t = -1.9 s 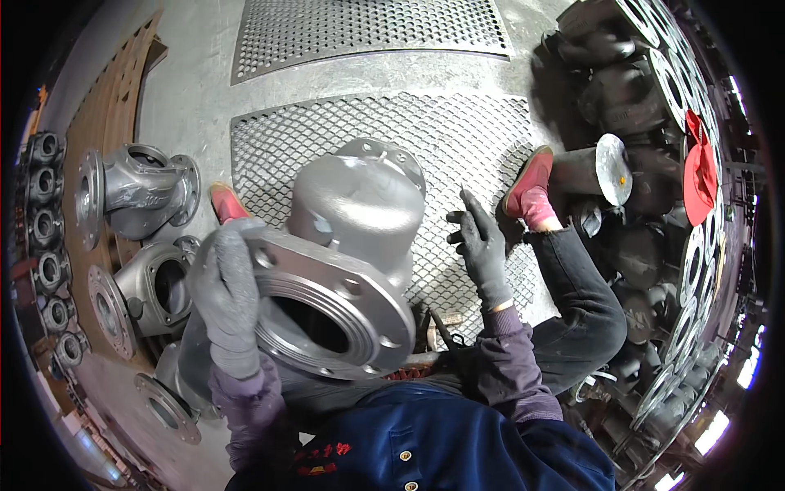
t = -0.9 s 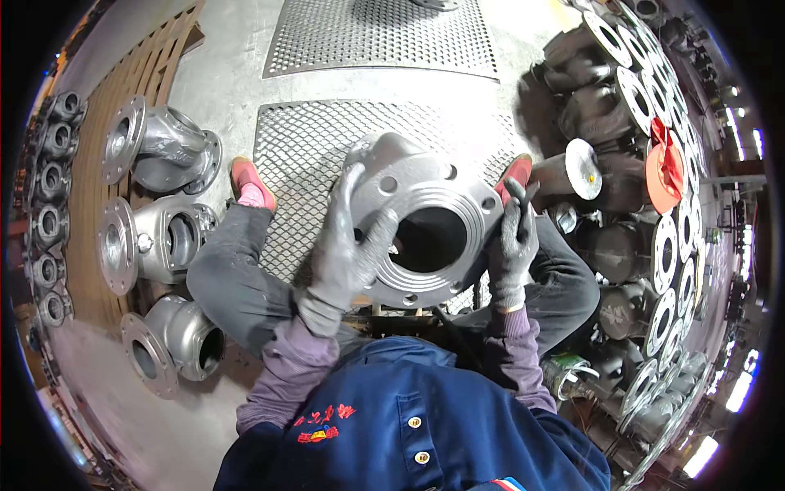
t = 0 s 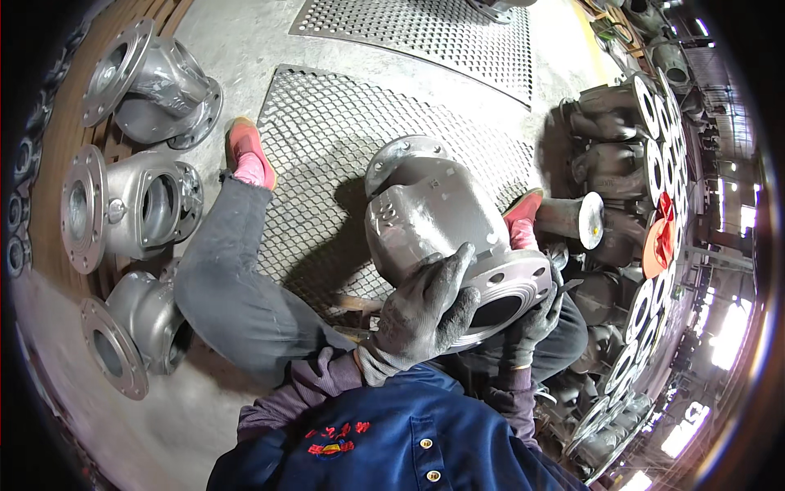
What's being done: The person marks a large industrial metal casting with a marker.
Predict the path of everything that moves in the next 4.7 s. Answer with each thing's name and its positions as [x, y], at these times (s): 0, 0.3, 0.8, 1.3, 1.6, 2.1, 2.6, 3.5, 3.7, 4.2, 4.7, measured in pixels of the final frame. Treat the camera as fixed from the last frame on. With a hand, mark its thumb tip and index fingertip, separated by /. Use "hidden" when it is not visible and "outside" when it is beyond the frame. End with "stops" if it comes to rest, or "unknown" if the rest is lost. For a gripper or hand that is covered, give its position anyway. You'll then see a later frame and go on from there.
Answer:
large silver flanged valve casting: [444, 239] [445, 242] [447, 235] [441, 230] [452, 221] [456, 238] [484, 251] [488, 241] [488, 241] [492, 242] [490, 251]
thin dark marker tool: hidden hidden hidden hidden [524, 216] [533, 230] [492, 228] hidden hidden hidden [506, 239]
left hand: [471, 295]/[468, 248] [474, 303]/[472, 255] [454, 292]/[459, 247] [447, 279]/[433, 242] [435, 255]/[428, 229] [425, 207]/[413, 190] [476, 250]/[483, 227] [484, 257]/[489, 228] [483, 257]/[489, 230] [502, 260]/[489, 233] [479, 244]/[483, 218]
right hand: [553, 287]/[551, 272] [545, 297]/[544, 284] [555, 272]/[565, 251] [540, 219]/[535, 184] [533, 251]/[532, 214] [525, 245]/[530, 226] [490, 254]/[492, 226] [488, 254]/[493, 251] [482, 250]/[490, 250] [480, 250]/[483, 245] [508, 259]/[507, 250]

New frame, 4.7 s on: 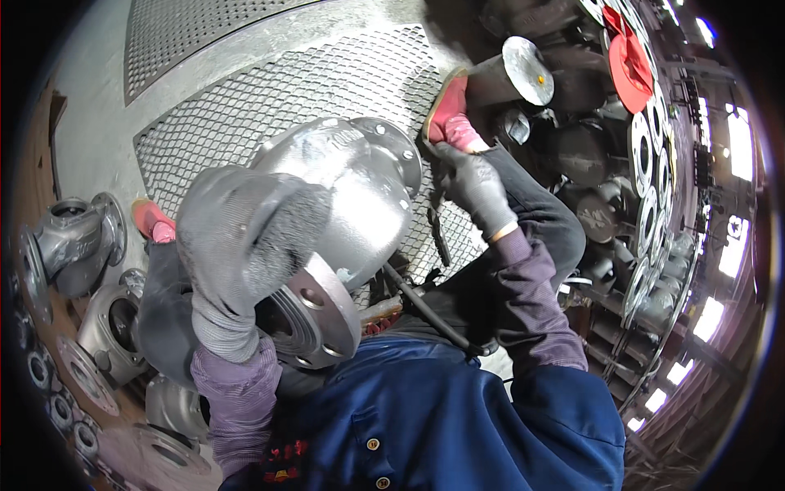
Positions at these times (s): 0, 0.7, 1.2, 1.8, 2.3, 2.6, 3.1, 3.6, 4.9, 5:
large silver flanged valve casting: [334, 221] [319, 211] stops
thin dark marker tool: [429, 145] hidden hidden hidden hidden hidden [404, 143] hidden hidden hidden
left hand: [312, 224]/[297, 190] [255, 164]/[255, 169] [254, 174]/[251, 180] [257, 175]/[253, 182] [245, 167]/[247, 177] [245, 166]/[246, 175] [252, 156]/[251, 170] [243, 161]/[243, 174] [251, 177]/[246, 170] [251, 184]/[246, 172]
right hand: [444, 166]/[439, 155] [398, 162]/[394, 153] [392, 149]/[395, 145] [397, 150]/[401, 152] [397, 156]/[406, 162] [397, 147]/[405, 155] [417, 167]/[409, 153] [409, 162]/[410, 155] [402, 154]/[410, 156] [409, 158]/[412, 159]

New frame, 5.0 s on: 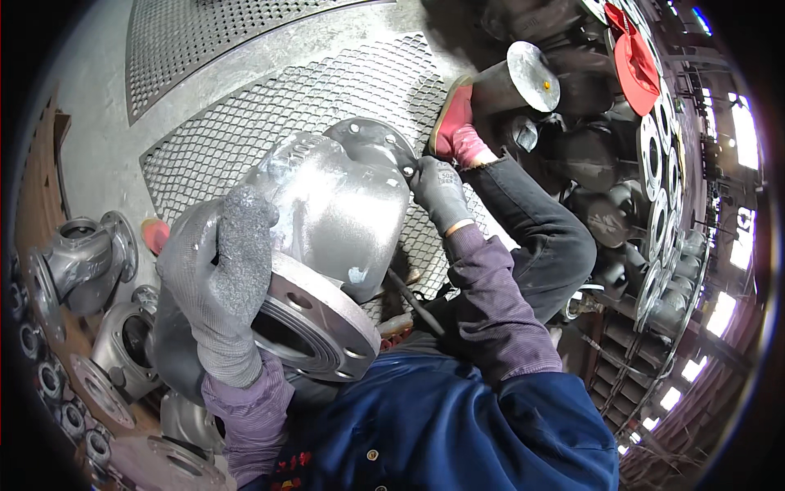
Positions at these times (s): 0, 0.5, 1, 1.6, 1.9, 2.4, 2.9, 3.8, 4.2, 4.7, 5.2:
large silver flanged valve casting: [323, 239] [323, 236] [323, 233] [267, 204] [263, 202] [276, 217] [283, 206] [243, 220] [210, 274] [215, 212] [182, 203]
thin dark marker tool: hidden hidden [456, 151] [446, 127] [422, 135] [409, 146] [440, 203] [269, 180] [179, 176] [255, 64] [205, 62]
left hand: [255, 217]/[249, 204] [248, 204]/[251, 206] [196, 176]/[229, 201] [111, 167]/[152, 188] [107, 182]/[146, 196] [128, 148]/[166, 173] [137, 137]/[162, 164] [170, 278]/[182, 266] [156, 331]/[158, 302] [196, 286]/[205, 266] [165, 264]/[178, 244]
right hand: [417, 172]/[420, 172] [418, 175]/[419, 174] [464, 166]/[460, 170] [450, 150]/[439, 140] [431, 159]/[419, 146] [418, 171]/[404, 161] [425, 229]/[405, 208] [277, 122]/[271, 89] [213, 221]/[189, 171] [260, 88]/[254, 74] [209, 87]/[211, 76]

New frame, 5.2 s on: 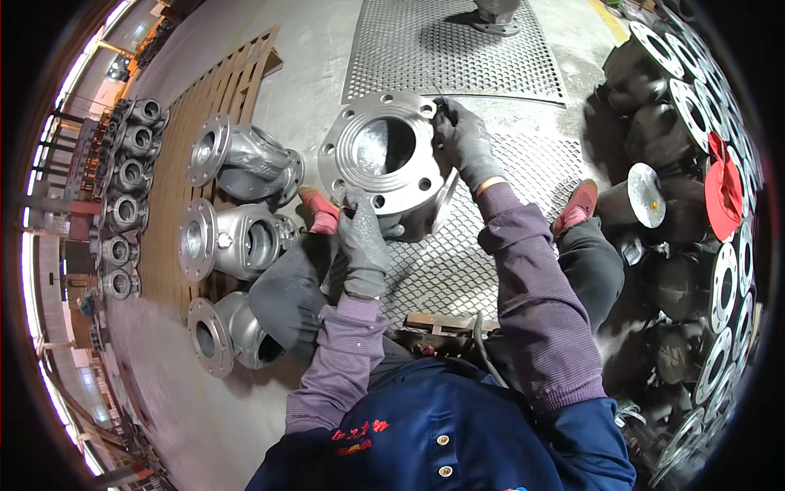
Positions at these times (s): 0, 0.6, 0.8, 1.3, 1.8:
thin dark marker tool: [439, 95] [475, 104] [488, 108] [525, 122] [619, 144]
left hand: [356, 189]/[364, 189] [349, 198]/[362, 202] [350, 200]/[368, 206] [345, 230]/[344, 221] [404, 170]/[368, 131]
right hand: [437, 111]/[439, 105] [425, 123]/[427, 104] [433, 125]/[432, 107] [517, 141]/[510, 126] [612, 167]/[602, 151]

